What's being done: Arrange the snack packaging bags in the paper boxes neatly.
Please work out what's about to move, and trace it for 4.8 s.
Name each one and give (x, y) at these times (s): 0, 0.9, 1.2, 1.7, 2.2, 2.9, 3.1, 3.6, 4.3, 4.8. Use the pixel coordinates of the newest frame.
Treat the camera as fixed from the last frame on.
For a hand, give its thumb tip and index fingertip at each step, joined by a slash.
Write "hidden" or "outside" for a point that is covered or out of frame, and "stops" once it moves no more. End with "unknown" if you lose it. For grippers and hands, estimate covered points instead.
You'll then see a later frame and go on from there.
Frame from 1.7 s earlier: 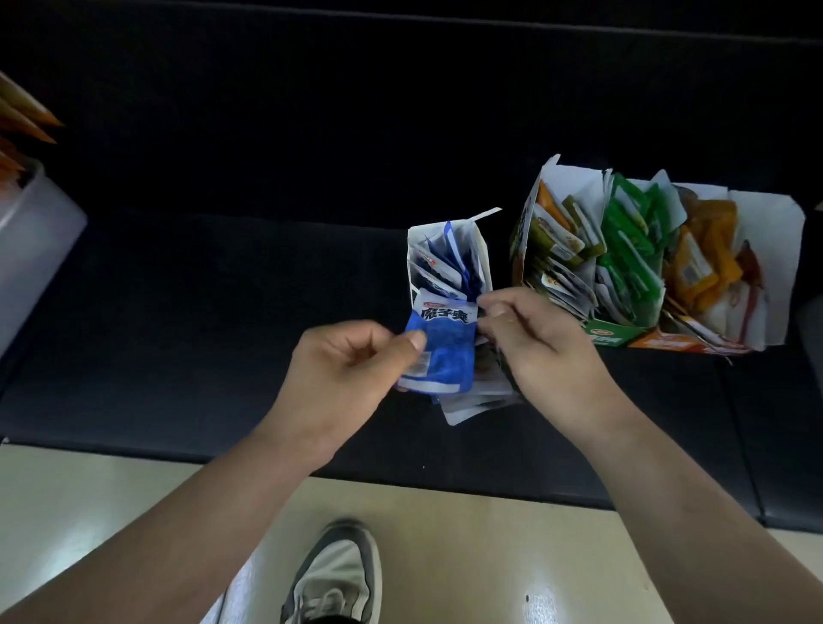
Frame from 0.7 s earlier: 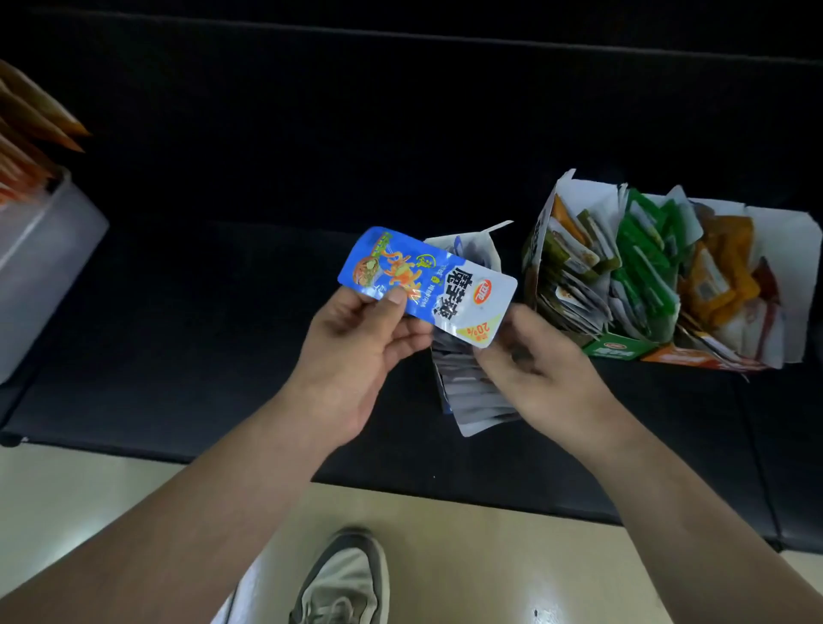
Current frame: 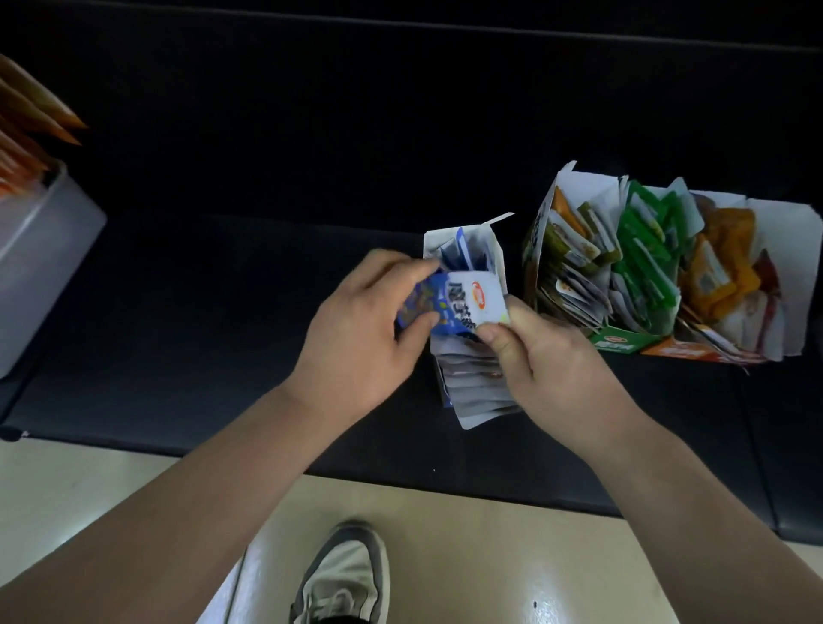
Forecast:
blue and white snack packet: (450, 304) (387, 252) (412, 300) (465, 335) (457, 330) hidden hidden hidden hidden hidden
blue and white snack packet: hidden hidden hidden hidden hidden (464, 305) (454, 278) (437, 275) (559, 231) (471, 304)
left hand: (427, 317)/(425, 256) (384, 274)/(373, 249) (409, 315)/(408, 287) (419, 336)/(436, 324) (430, 299)/(435, 261) (450, 293)/(456, 290) (428, 261)/(431, 268) (387, 262)/(393, 270) (433, 322)/(446, 288) (454, 348)/(461, 289)
right hand: (486, 328)/(482, 324) (483, 358)/(483, 288) (472, 347)/(485, 297) (492, 351)/(490, 304) (471, 333)/(452, 328) (460, 343)/(451, 335) (485, 324)/(480, 331) (485, 309)/(500, 278) (543, 259)/(556, 228) (494, 307)/(489, 282)

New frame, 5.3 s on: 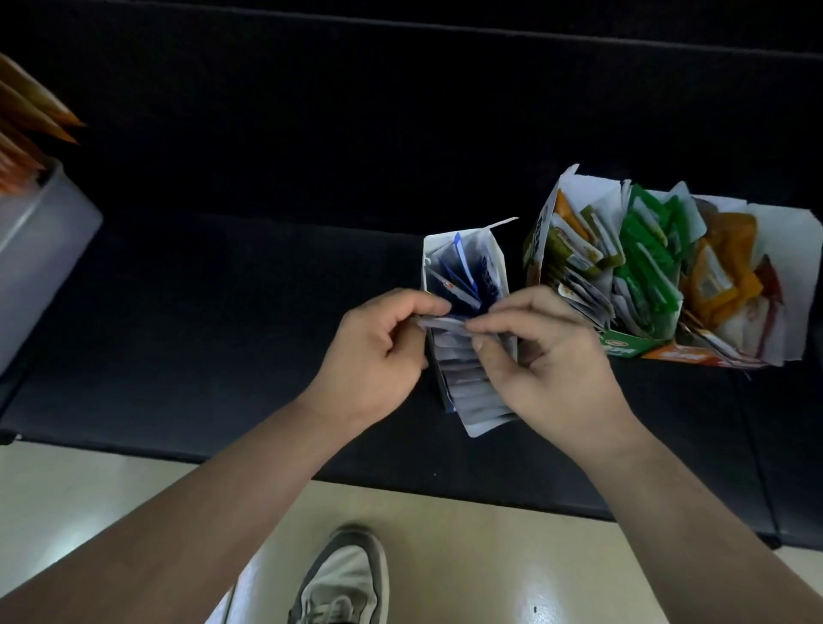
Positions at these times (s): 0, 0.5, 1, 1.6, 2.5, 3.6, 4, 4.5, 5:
blue and white snack packet: hidden (469, 299) (456, 284) (419, 286) (466, 308) (456, 325) hidden hidden hidden
blue and white snack packet: hidden hidden hidden hidden hidden (449, 278) (451, 259) (478, 247) (500, 286)
left hand: (413, 328)/(447, 309) (449, 285)/(447, 281) (434, 274)/(441, 265) (413, 285)/(410, 279) (432, 305)/(454, 294) (429, 281)/(440, 254) (420, 234)/(418, 242) (408, 254)/(421, 241) (421, 318)/(433, 287)
right hand: (482, 341)/(472, 323) (466, 342)/(455, 321) (484, 311)/(491, 277) (475, 326)/(450, 297) (491, 354)/(492, 267) (473, 328)/(458, 321) (503, 309)/(501, 306) (529, 269)/(537, 270) (519, 283)/(523, 280)

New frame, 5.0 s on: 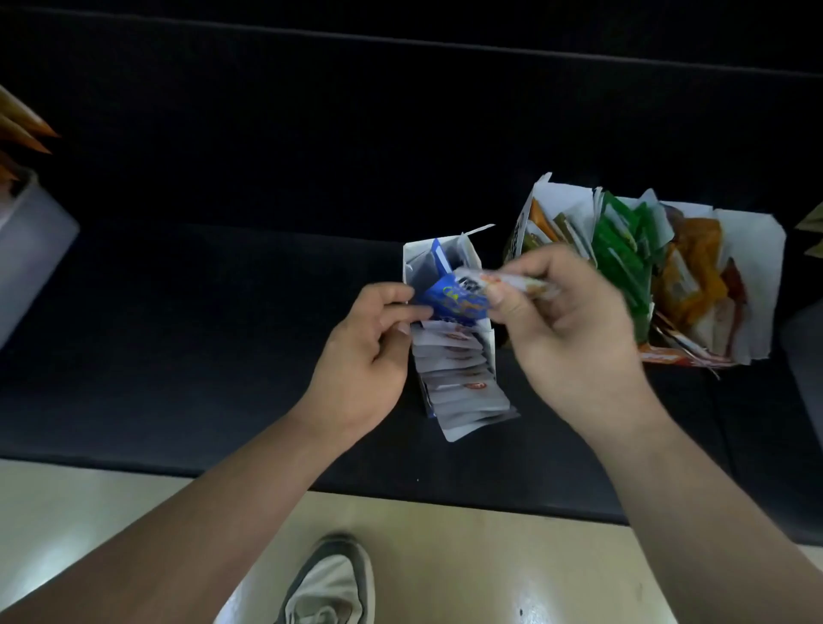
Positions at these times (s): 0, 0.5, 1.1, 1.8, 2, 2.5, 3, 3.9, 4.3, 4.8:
blue and white snack packet: (473, 292) (441, 313) hidden hidden hidden hidden hidden hidden hidden hidden
blue and white snack packet: (440, 259) (450, 275) (417, 251) (470, 232) (450, 216) (454, 280) (444, 308) hidden hidden hidden
blue and white snack packet: hidden hidden hidden hidden hidden hidden (459, 283) (446, 238) (443, 296) (442, 299)
left hand: (400, 325)/(410, 293) (431, 278)/(454, 247) (354, 237)/(362, 229) (401, 267)/(421, 240) (397, 229)/(416, 214) (429, 299)/(437, 253) (417, 305)/(422, 297) (411, 271)/(427, 253) (394, 359)/(409, 293) (464, 424)/(426, 301)
right hand: (492, 288)/(494, 285) (458, 320)/(439, 303) (474, 290)/(481, 266) (483, 219)/(469, 245) (506, 234)/(491, 244) (478, 296)/(471, 269) (468, 269)/(458, 262) (487, 219)/(501, 164) (476, 307)/(450, 282) (467, 360)/(456, 317)

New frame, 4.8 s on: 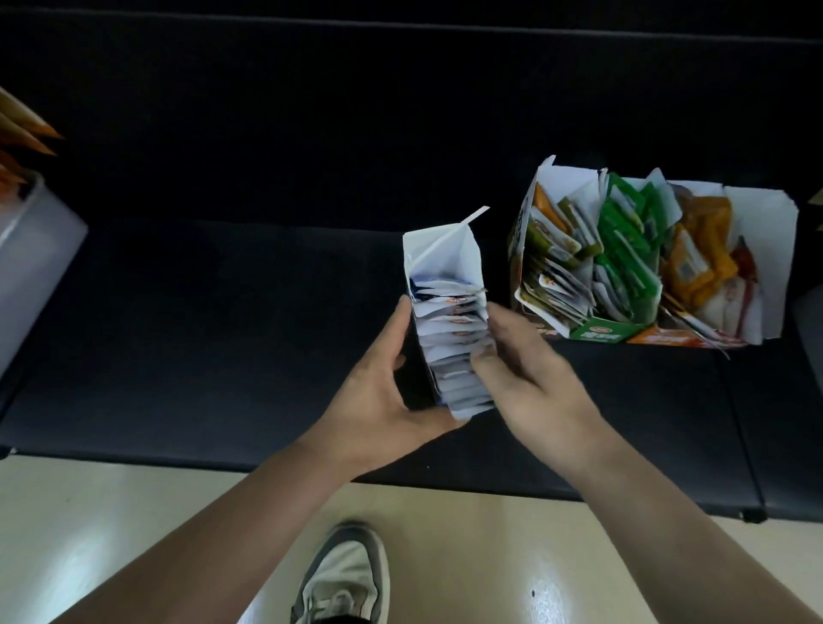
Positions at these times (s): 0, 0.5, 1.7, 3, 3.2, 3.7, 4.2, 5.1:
blue paper snack box: (449, 318) (454, 339) (457, 337) (452, 252) (450, 252) stops
olive-brown paper snack box: (556, 252) (556, 252) (556, 252) (556, 252) (561, 255) (550, 310) (564, 383) (567, 490)
blue and white snack packet: (447, 287) (463, 256) (463, 252) hidden hidden hidden hidden hidden
left hand: (472, 410)/(432, 290) (448, 346)/(412, 306) (423, 358)/(421, 340) (449, 284)/(439, 239) (438, 277)/(417, 277) (497, 384)/(498, 367) (534, 426)/(526, 432) outside/(519, 598)
right hand: (474, 347)/(462, 305) (465, 376)/(465, 305) (482, 330)/(479, 346) (527, 342)/(545, 302) (520, 338)/(537, 303) (534, 401)/(520, 402) (547, 492)/(546, 493) (587, 604)/(575, 492)

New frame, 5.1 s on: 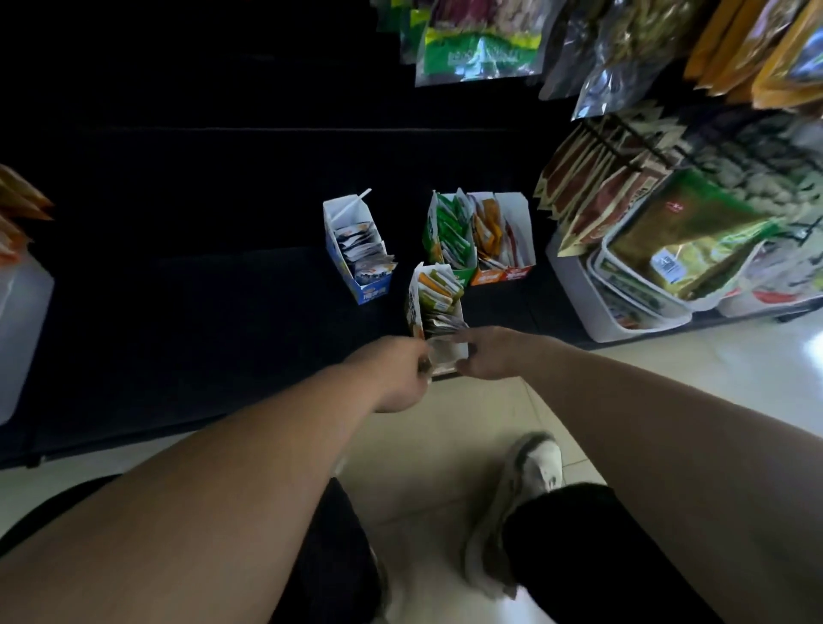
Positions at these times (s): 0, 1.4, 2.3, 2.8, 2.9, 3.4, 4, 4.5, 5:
olive-yellow and white snack packet: hidden (474, 327) (446, 329) (444, 325) (446, 323) (434, 341) (436, 351) stops
olive-yellow and white snack packet: hidden hidden hidden hidden hidden hidden (425, 324) (414, 322) (409, 317)
left hand: (429, 375)/(430, 363) (457, 316)/(449, 322) (424, 348)/(437, 339) (403, 318)/(418, 295) (409, 317)/(419, 294) (432, 299)/(416, 317) (424, 315)/(422, 327) (408, 324)/(406, 324) (382, 321)/(395, 303)
right hand: (458, 367)/(449, 337) (476, 313)/(491, 319) (442, 333)/(436, 326) (459, 315)/(448, 318) (461, 310)/(451, 315) (436, 340)/(419, 345) (462, 338)/(433, 316) (434, 330)/(434, 342) (436, 329)/(436, 328)

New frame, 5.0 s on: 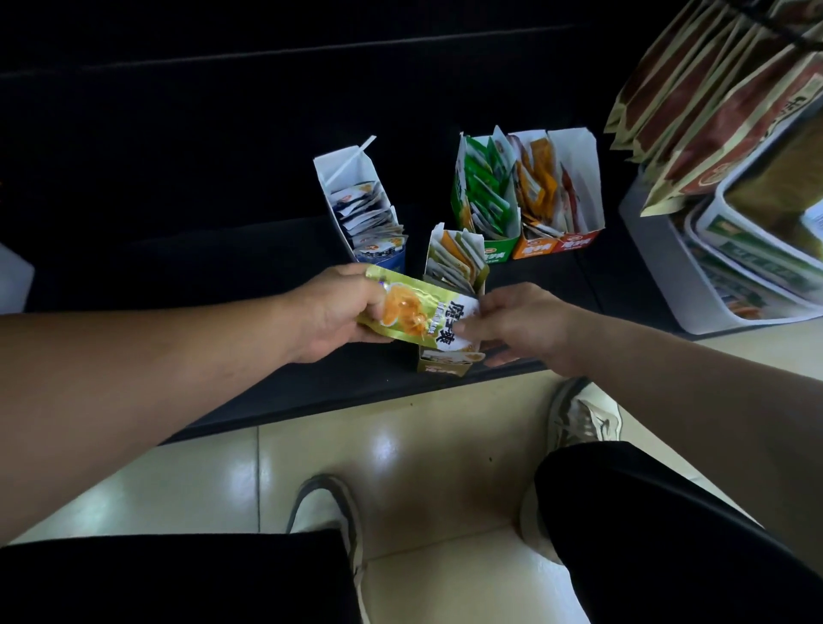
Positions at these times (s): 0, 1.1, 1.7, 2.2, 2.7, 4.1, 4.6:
olive-yellow and white snack packet: (419, 311) (450, 351) (452, 361) stops
olive-yellow and white snack packet: hidden (442, 317) (447, 318) (448, 303) (420, 301) (453, 355) (453, 355)
olive-yellow and white snack packet: hidden hidden hidden hidden (466, 311) (430, 298) (474, 284)
left hand: (380, 319)/(399, 293) (420, 313)/(420, 317) (442, 283)/(430, 289) (435, 252)/(431, 268) (412, 291)/(411, 265) (413, 290)/(413, 294) (425, 337)/(436, 306)
right hand: (455, 329)/(457, 325) (459, 357)/(459, 345) (475, 320)/(468, 307) (474, 305)/(476, 312) (484, 302)/(485, 306) (463, 322)/(467, 305) (502, 260)/(517, 258)

